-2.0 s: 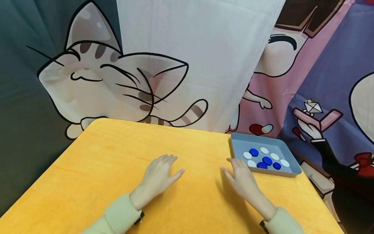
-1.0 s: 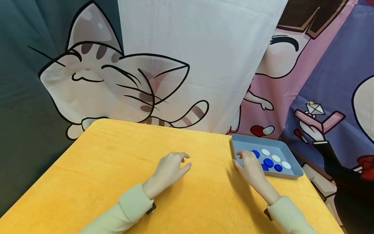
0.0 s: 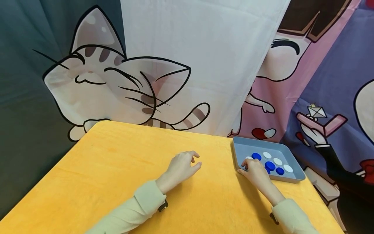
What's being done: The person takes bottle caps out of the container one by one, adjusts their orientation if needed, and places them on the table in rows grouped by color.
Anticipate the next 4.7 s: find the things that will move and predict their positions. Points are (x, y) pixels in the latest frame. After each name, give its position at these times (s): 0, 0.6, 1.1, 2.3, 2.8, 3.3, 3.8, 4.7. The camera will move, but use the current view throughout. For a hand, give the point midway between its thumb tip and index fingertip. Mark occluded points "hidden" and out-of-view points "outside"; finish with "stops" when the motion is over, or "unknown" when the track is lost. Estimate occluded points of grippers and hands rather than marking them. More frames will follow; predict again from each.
gray-blue plastic tray: (268, 159) (268, 159) (262, 158) (244, 156) (235, 155) (231, 154) (228, 154) (228, 154)
left hand: (200, 161) (199, 161) (198, 160) (197, 162) (196, 160) (198, 155) (194, 157) (195, 152)
right hand: (241, 171) (244, 173) (238, 173) (217, 170) (209, 169) (204, 169) (200, 169) (199, 169)

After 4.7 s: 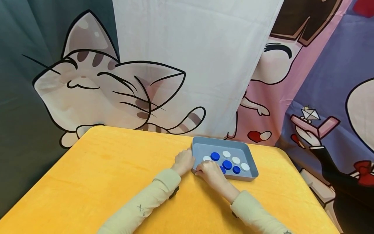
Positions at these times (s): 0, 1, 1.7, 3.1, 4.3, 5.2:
gray-blue plastic tray: (224, 158) (216, 157) (209, 156) (195, 156) (191, 157) (191, 158)
left hand: (191, 156) (183, 155) (175, 153) (160, 152) stops
right hand: (195, 174) (190, 173) (191, 172) (196, 170) (200, 166) (200, 152)

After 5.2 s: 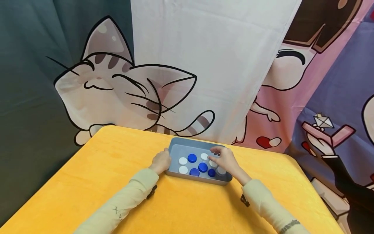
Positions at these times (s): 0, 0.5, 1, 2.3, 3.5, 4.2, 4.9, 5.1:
white bottle cap: (205, 157) (205, 157) (205, 157) (205, 157) (206, 155) (195, 159) (183, 168) (180, 171)
right hand: (209, 155) (208, 151) (206, 152) (204, 158) (206, 157) (195, 162) (182, 171) (179, 175)

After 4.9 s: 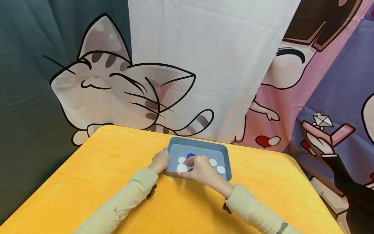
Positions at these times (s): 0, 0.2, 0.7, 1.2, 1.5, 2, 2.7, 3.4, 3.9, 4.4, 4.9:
white bottle cap: (182, 168) (179, 171) (175, 176) (174, 180) (173, 182) (171, 186) stops
right hand: (181, 172) (178, 175) (173, 181) (172, 183) (171, 186) (169, 189) (170, 192) (169, 188) (175, 176) (183, 163) (188, 157)

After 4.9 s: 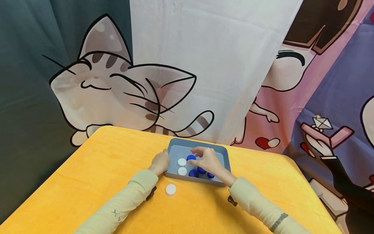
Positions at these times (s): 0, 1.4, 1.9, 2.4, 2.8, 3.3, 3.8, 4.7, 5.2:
blue bottle cap: (191, 159) (191, 159) (191, 159) (191, 159) (191, 159) (191, 158) (192, 158) (188, 159) (183, 167)
right hand: (188, 158) (191, 157) (191, 158) (191, 160) (190, 160) (191, 160) (191, 158) (188, 161) (182, 168)

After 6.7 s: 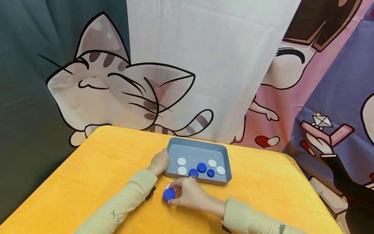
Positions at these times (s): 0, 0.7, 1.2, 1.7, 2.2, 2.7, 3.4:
blue bottle cap: (169, 194) (167, 204) stops
right hand: (167, 198) (165, 207) (165, 210) (165, 210) (164, 207) (166, 199) (172, 183)

